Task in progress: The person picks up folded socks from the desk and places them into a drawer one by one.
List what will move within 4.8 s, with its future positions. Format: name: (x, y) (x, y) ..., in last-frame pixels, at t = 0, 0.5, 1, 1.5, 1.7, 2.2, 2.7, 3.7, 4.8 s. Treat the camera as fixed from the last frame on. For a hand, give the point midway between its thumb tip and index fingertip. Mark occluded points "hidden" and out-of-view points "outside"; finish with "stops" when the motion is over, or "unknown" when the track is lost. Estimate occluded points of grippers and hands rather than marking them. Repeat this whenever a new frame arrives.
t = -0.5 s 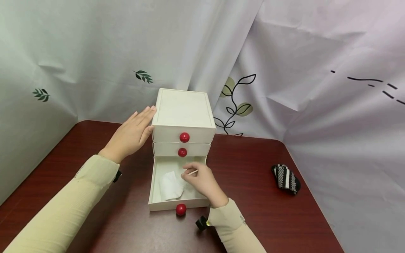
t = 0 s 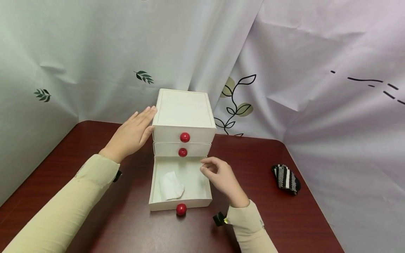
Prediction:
black and white striped socks: (286, 179) (286, 179) (286, 179) (286, 179) (286, 179) (284, 176) (283, 175) (270, 169) (238, 166)
right hand: (198, 167) (228, 159) (258, 158) (283, 166) (287, 171) (288, 176) (284, 178) (270, 169) (236, 166)

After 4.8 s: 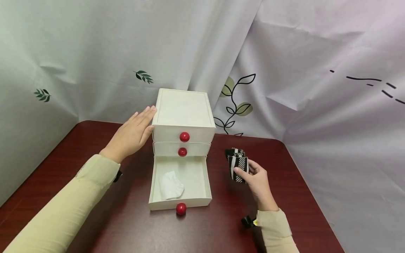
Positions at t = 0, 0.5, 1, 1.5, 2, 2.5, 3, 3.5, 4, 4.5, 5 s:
black and white striped socks: (238, 165) (220, 167) (200, 170) (191, 172) (186, 175) (185, 177) (188, 181) stops
right hand: (236, 165) (218, 166) (197, 170) (189, 171) (186, 176) (186, 178) (193, 173) (198, 179) (189, 201) (175, 221) (173, 217)

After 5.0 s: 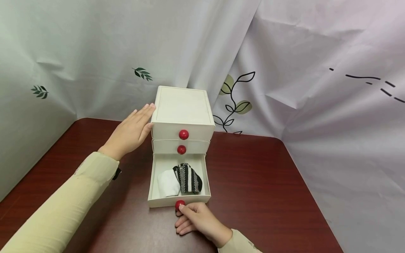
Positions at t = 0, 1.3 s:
folded white socks: (169, 183) (169, 161)
black and white striped socks: (188, 179) (189, 159)
white drawer with red knob: (179, 183) (180, 165)
right hand: (172, 215) (172, 182)

